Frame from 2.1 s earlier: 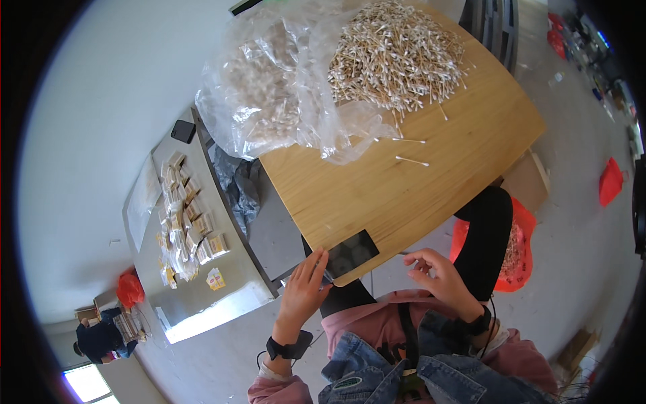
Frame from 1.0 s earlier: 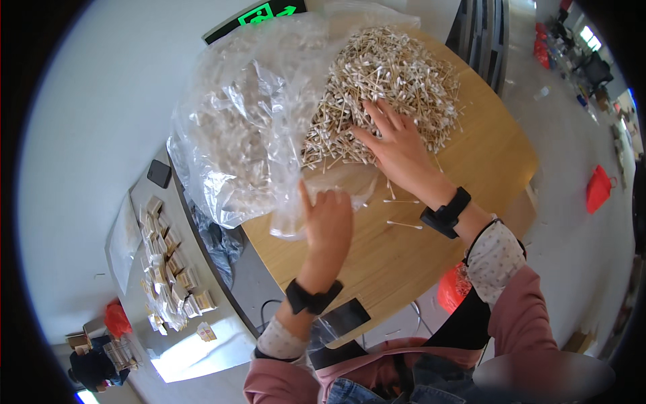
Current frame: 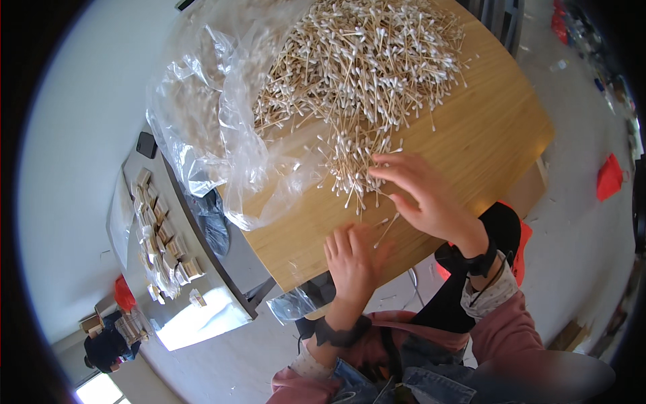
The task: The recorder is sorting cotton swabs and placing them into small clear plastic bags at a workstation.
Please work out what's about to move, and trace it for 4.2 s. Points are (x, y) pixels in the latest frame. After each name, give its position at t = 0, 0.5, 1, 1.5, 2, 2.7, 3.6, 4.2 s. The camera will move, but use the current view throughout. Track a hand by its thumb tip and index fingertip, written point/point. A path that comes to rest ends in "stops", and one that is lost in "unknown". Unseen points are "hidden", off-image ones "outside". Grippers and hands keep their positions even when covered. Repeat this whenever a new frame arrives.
handful of tangled cotton swabs: (355, 164) (361, 168) (362, 183) (368, 179) (374, 177) (391, 161) (403, 156) (403, 156)
bunch of cotton swabs: hidden hidden hidden hidden hidden (342, 217) (349, 224) (349, 245)
left hand: (388, 245)/(366, 226) (371, 200)/(355, 180) (337, 225)/(336, 212) (351, 214)/(346, 201) (351, 213)/(349, 214) (330, 227)/(323, 230) (336, 233)/(330, 234) (367, 268)/(338, 240)
right hand: (394, 198)/(372, 175) (388, 198)/(375, 180) (382, 217)/(373, 209) (385, 198)/(359, 183) (388, 187)/(386, 180) (415, 166)/(407, 149) (404, 215)/(395, 201) (366, 243)/(353, 228)

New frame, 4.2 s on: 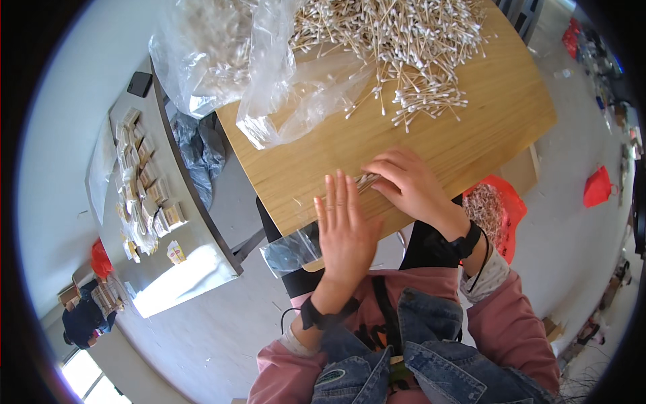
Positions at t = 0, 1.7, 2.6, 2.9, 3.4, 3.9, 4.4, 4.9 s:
bunch of cotton swabs: (363, 183) (360, 178) (354, 180) (350, 184) (364, 178) (361, 176) (359, 178) (367, 184)
left hand: (375, 216)/(350, 178) (360, 190)/(322, 158) (340, 194)/(335, 191) (347, 215)/(342, 215) (367, 191)/(348, 151) (352, 191)/(334, 159) (351, 194)/(348, 178) (409, 206)/(362, 161)
right hand: (378, 186)/(367, 166) (512, 222)/(515, 213) (381, 182)/(378, 178) (375, 166)/(370, 161) (494, 215)/(497, 209) (461, 191)/(458, 178) (378, 147)/(375, 145) (405, 139)/(400, 130)

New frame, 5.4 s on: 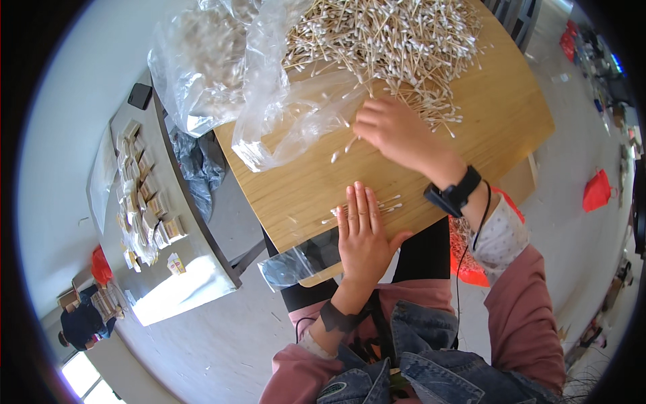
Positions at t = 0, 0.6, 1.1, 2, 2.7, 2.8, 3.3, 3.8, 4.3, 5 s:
bunch of cotton swabs: (361, 204) (361, 208) (367, 206) (377, 203) (377, 203) (377, 203) (377, 203) (377, 203) (364, 201) (360, 193)
right hand: (369, 135)/(363, 130) (373, 173)/(374, 171) (391, 194)/(391, 190) (504, 244)/(507, 236) (383, 156)/(382, 144) (379, 155)/(380, 149) (507, 234)/(506, 231) (499, 216)/(499, 203) (394, 178)/(378, 147) (443, 200)/(420, 168)

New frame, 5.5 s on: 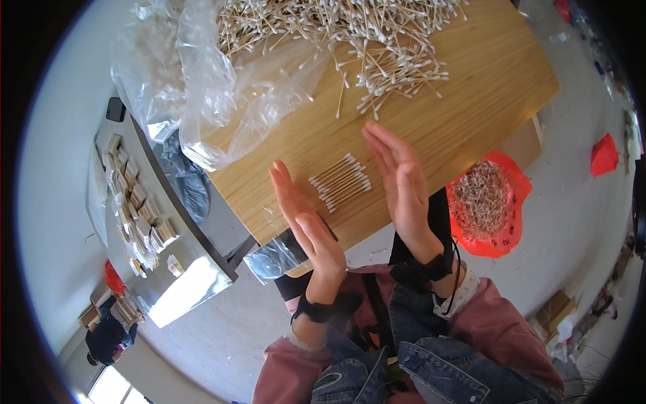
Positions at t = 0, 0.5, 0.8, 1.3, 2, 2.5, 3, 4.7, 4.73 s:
small bunch of cotton swabs: hidden hidden hidden hidden hidden hidden (371, 97) (328, 151) (327, 150)
left hand: (313, 219)/(274, 168) (287, 215)/(272, 166) (376, 217)/(314, 174) (390, 218)/(330, 173) (389, 211)/(334, 170) (372, 207)/(326, 171) (359, 203)/(319, 169) (313, 163)/(311, 159) (314, 162)/(311, 159)
right hand: (406, 162)/(376, 127) (386, 156)/(352, 126) (397, 167)/(383, 156) (385, 185)/(380, 190) (373, 194)/(375, 188) (525, 208)/(527, 202) (388, 109)/(370, 94) (342, 146)/(338, 138) (342, 146)/(339, 138)

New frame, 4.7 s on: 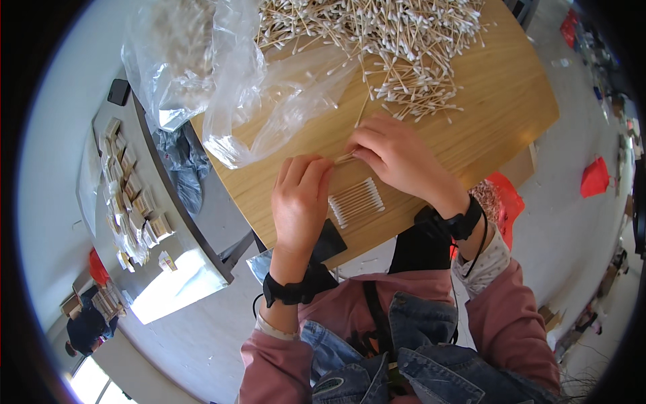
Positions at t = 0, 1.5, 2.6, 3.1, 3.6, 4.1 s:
small bunch of cotton swabs: (343, 159) (326, 165) (335, 167) stops
left hand: (329, 169)/(327, 165) (321, 188)/(318, 182) (316, 175)/(311, 172) (286, 168)/(283, 154) (299, 169)/(292, 147) (290, 168)/(296, 141)
right hand: (358, 155)/(357, 148) (347, 153)/(342, 149) (351, 154)/(348, 149) (355, 149)/(351, 148) (359, 150)/(352, 145) (358, 133)/(344, 120)

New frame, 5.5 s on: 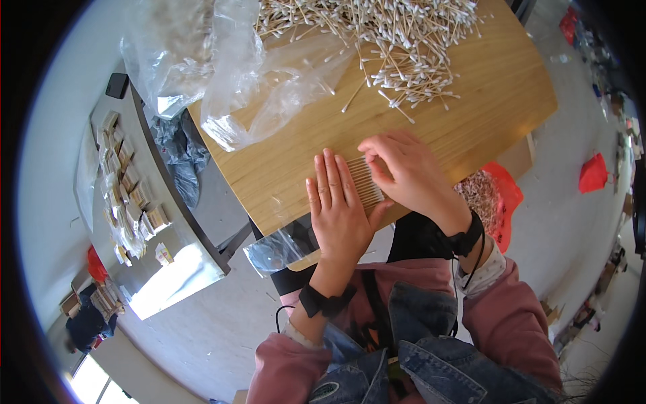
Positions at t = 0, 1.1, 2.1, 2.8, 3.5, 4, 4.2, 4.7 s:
right hand: (375, 160)/(367, 146) (510, 223)/(509, 215) (396, 192)/(396, 197) (396, 189)/(391, 193) (398, 182)/(388, 183) (398, 177)/(386, 177) (397, 176)/(384, 177) (396, 175)/(381, 172)

